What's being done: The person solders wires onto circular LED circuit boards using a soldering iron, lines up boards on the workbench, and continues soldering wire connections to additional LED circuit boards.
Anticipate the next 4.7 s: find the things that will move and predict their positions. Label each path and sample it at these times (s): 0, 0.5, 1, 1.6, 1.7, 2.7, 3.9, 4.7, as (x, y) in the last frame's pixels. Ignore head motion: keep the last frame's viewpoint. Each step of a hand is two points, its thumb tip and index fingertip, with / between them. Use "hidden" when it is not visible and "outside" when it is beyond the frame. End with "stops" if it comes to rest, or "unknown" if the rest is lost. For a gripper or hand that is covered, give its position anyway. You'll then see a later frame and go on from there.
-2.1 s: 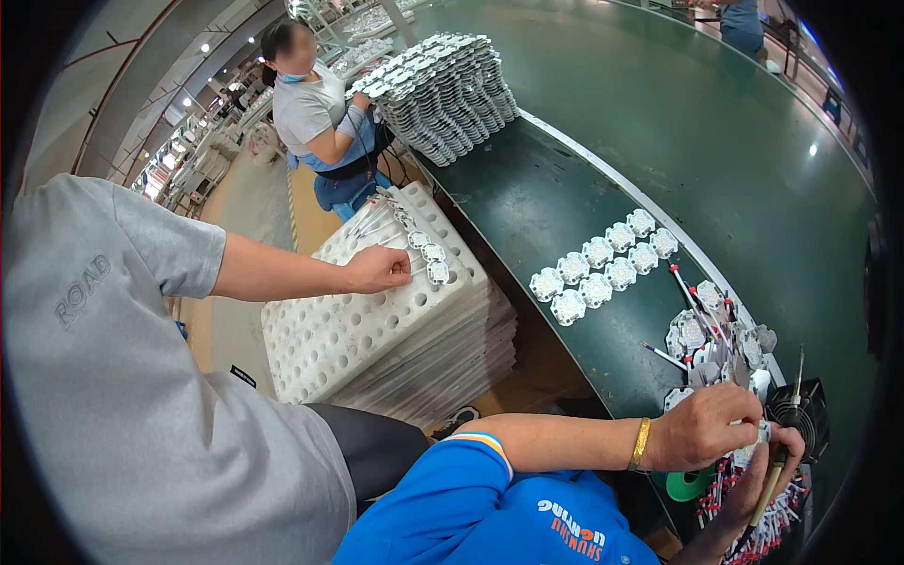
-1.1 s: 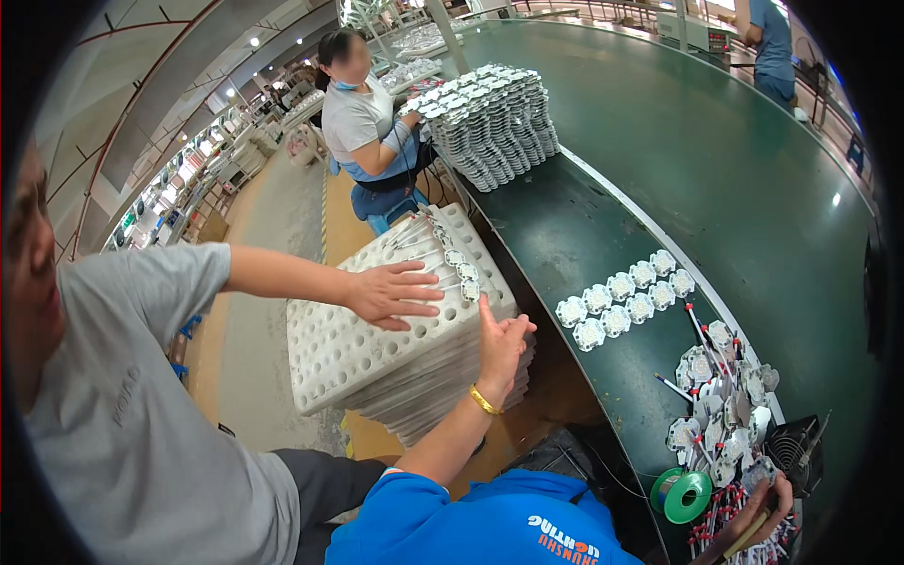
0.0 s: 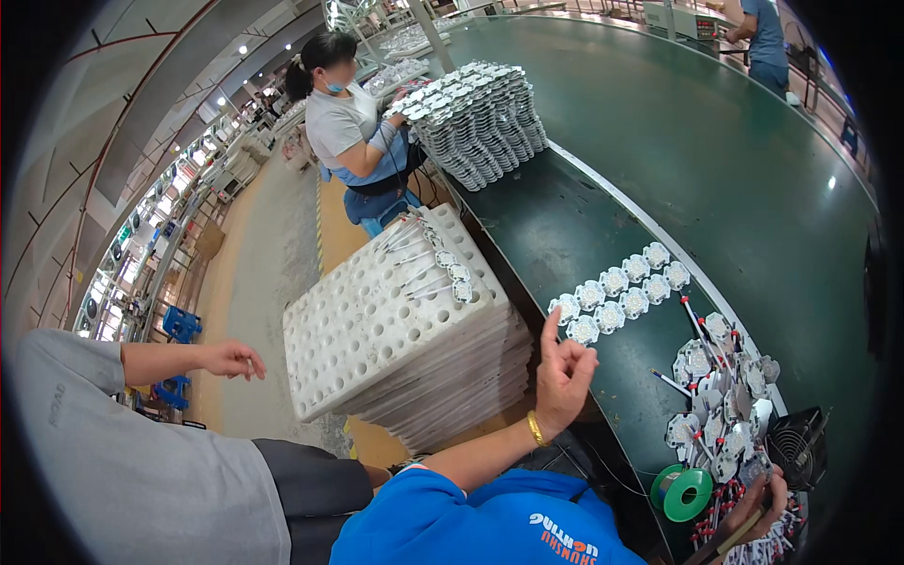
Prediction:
soldering iron: (767, 497) (765, 502) (774, 497) (779, 502) (781, 498) (766, 514) hidden (756, 528)
round LED board with white cover: (462, 291) (462, 291) (462, 291) (460, 292) (462, 292) (631, 354) (645, 373) (614, 339)
white wire with red collar: (432, 294) (432, 294) (432, 294) hidden hidden (599, 375) hidden hidden
left hand: (589, 354)/(552, 311) (619, 372)/(595, 326) (456, 313)/(441, 298) (447, 293)/(446, 290) (446, 294)/(444, 291) (595, 381)/(583, 325) (617, 392)/(627, 352) (596, 357)/(572, 306)
right hand: (762, 485)/(774, 476) (760, 481)/(771, 482) (770, 485)/(785, 475) (776, 484)/(791, 475) (777, 482)/(792, 474) (759, 495)/(775, 495) unknown

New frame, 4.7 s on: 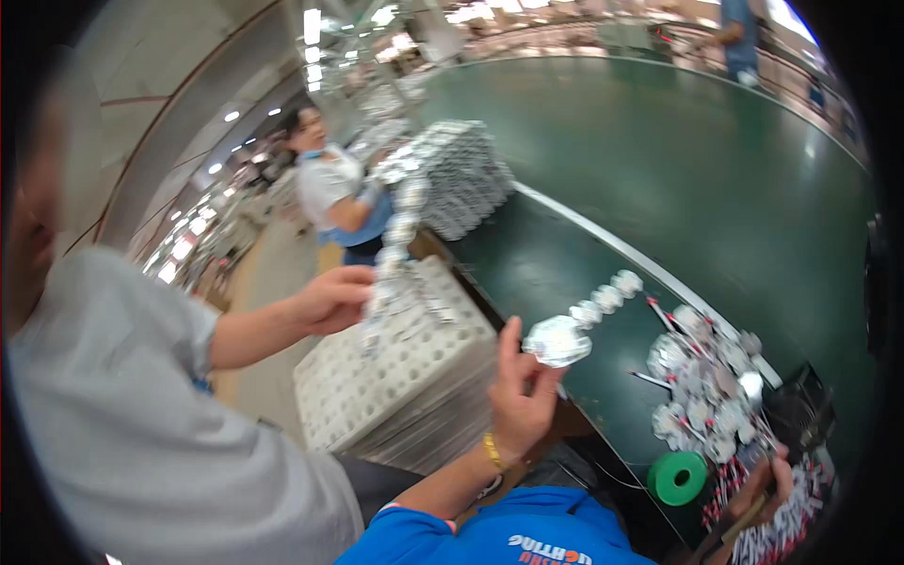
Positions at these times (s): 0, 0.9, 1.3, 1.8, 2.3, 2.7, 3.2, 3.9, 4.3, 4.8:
soldering iron: (770, 489) (771, 471) (774, 460) (772, 464) (756, 457) (755, 463) (755, 459) (759, 452) stops
round LED circuit board: hidden (752, 443) (753, 436) (752, 437) (732, 437) (725, 451) (724, 446) (729, 442) (731, 444) (736, 442)
round LED board with white cover: (557, 340) (525, 341) (432, 350) (451, 332) hidden hidden hidden (634, 302) stops
white wire with red collar: hidden (496, 345) (420, 350) (432, 337) (533, 322) (635, 302) (638, 292) (582, 340) (563, 349) (526, 346)
left hand: (552, 362)/(521, 322) (498, 348)/(492, 343) (422, 351)/(418, 348) (436, 338)/(433, 334) (571, 312)/(569, 305) (643, 299)/(625, 304) (641, 292)/(630, 294) (596, 308)/(586, 274) (569, 330)/(563, 300) (531, 347)/(527, 322)
right hand: (761, 463)/(773, 455) (760, 455)/(773, 445) (765, 447)/(777, 434) (760, 448)/(770, 440) (739, 445)/(752, 445) (730, 453)/(744, 456) (729, 453)/(744, 456) (734, 451)/(748, 448) (737, 451)/(749, 446) (742, 452)/(755, 446)

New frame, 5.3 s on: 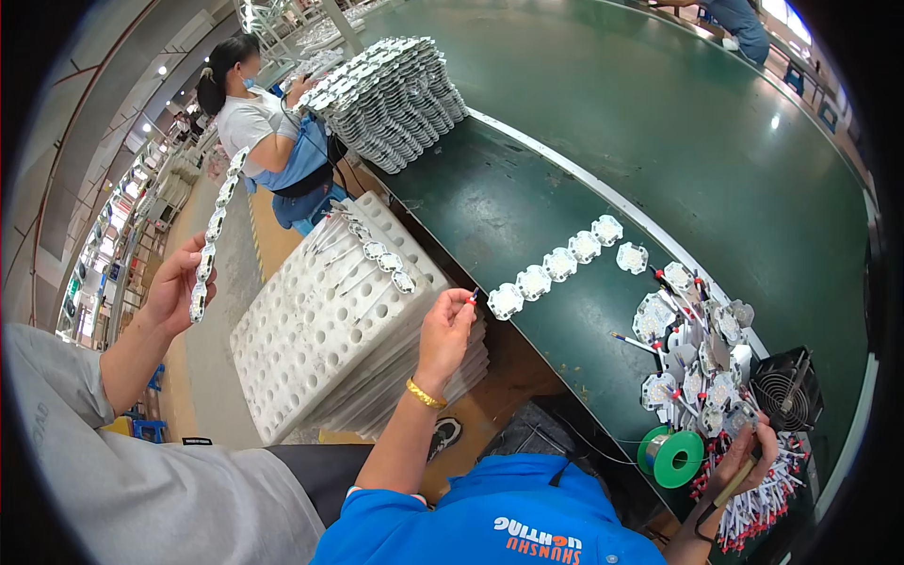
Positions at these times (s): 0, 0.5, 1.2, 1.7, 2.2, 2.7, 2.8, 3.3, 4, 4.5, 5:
soldering iron: (759, 449) (759, 443) (753, 438) (754, 434) (756, 430) (757, 425) (756, 426) (755, 430) (748, 416) (751, 432) (757, 434)
white wire with red collar: (468, 304) (475, 282) (530, 339) (580, 391) (594, 372) (609, 360) (609, 360) (609, 361) (608, 362) (610, 365) (603, 361)
left hand: (473, 306)/(473, 296) (490, 287)/(480, 271) (473, 325)/(468, 321) (588, 395)/(591, 374) (621, 375)/(637, 362) (630, 373)/(647, 363) stops

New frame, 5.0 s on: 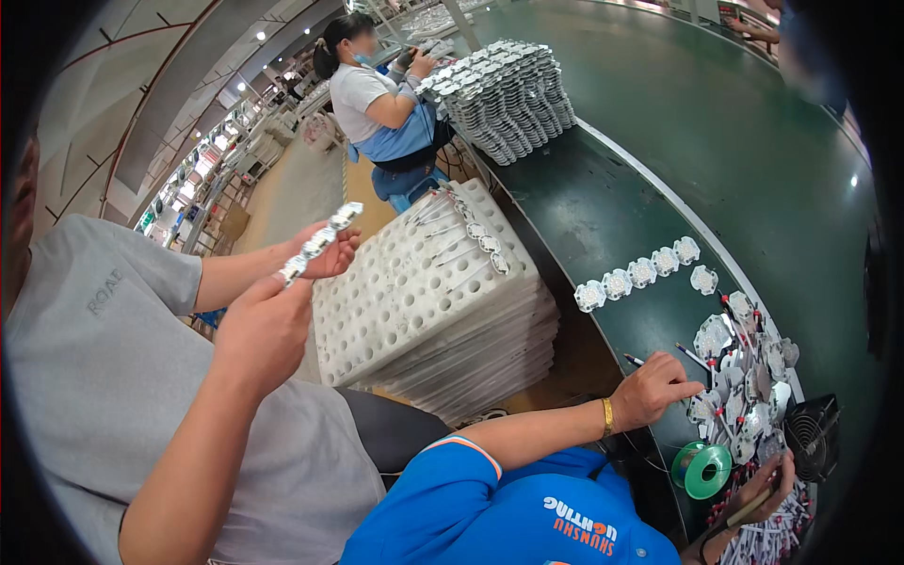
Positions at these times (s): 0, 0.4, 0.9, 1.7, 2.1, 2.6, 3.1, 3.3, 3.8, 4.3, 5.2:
soldering iron: (775, 480) (773, 482) (772, 483) (772, 480) (757, 493) (756, 487) (755, 488) (765, 483) (759, 483) (762, 486) (767, 493)
white wire with red collar: (661, 373) (658, 378) (659, 377) (662, 374) (656, 390) (664, 378) (654, 391) (660, 386) (653, 392) (660, 328) (657, 324)
right hand: (774, 465)/(788, 458) (771, 469)/(785, 462) (770, 468)/(784, 461) (771, 464)/(784, 458) (757, 469)/(768, 468) (756, 466)/(770, 463) (757, 470)/(768, 466) (764, 465)/(775, 462) (757, 468)/(768, 466) (760, 470)/(770, 465) (767, 470)/(780, 467)

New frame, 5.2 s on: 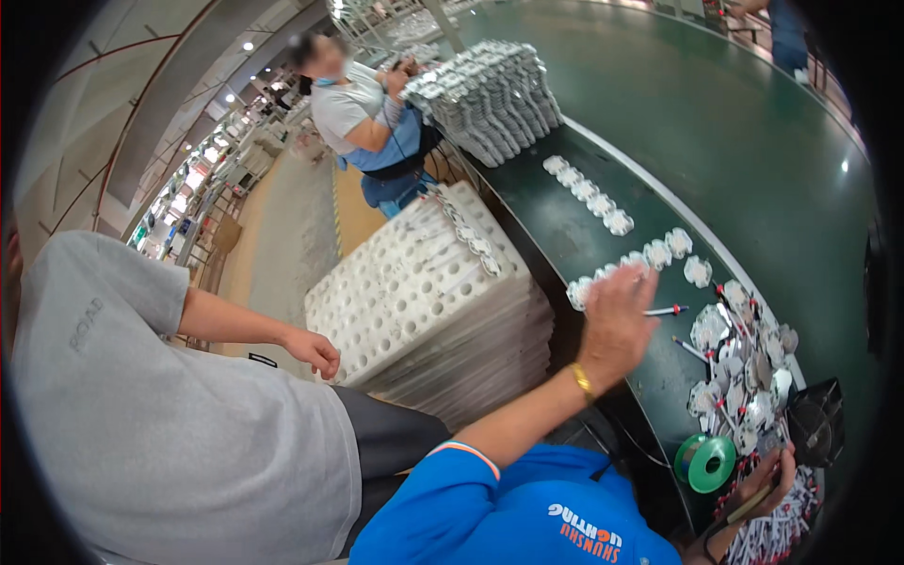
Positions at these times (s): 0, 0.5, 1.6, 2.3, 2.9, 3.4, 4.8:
soldering iron: (775, 479) (776, 475) (776, 469) (789, 432) (776, 458) (803, 432) (798, 418)
round LED circuit board: (768, 444) (770, 443) (762, 445) (764, 417) (764, 414) (782, 401) (782, 384)
white wire with red collar: (660, 312) (660, 312) (660, 312) (679, 300) (746, 381) (748, 395) (749, 384)
left hand: (650, 319)/(647, 275) (507, 289)/(478, 278) (642, 388)/(648, 386) (680, 312)/(684, 302) (752, 399)/(758, 380) (743, 417)/(743, 396) (762, 404)/(765, 379)
right hand: (773, 456)/(787, 452) (774, 459)/(786, 454) (760, 451)/(774, 455) (766, 428)/(786, 424) (756, 431)/(777, 416) (797, 411)/(804, 399) (782, 402)/(803, 396)

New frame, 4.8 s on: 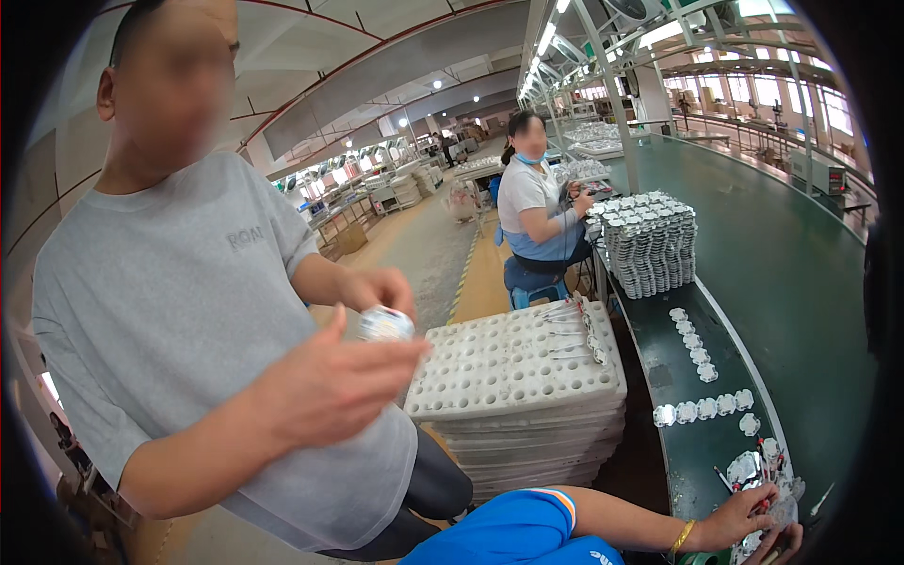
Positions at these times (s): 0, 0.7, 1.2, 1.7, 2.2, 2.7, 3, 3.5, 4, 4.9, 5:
soldering iron: (785, 540) hidden hidden (780, 537) (779, 534) (781, 537) (775, 540) (775, 541) (772, 528) stops
round LED circuit board: (781, 511) (771, 541) (764, 535) (766, 520) (765, 518) (764, 523) (756, 527) (758, 527) (753, 529) stops
white wire with red collar: (757, 504) (749, 511) (743, 516) (735, 516) (732, 515) (732, 526) (738, 524) (722, 517) stops
left hand: (762, 526)/(769, 507) (750, 532)/(752, 530) (742, 525)/(750, 519) (737, 523)/(742, 521) (735, 524)/(740, 520) (737, 524)/(738, 526) (741, 521)/(740, 529) (732, 528)/(734, 526) (728, 534)/(727, 533) stops

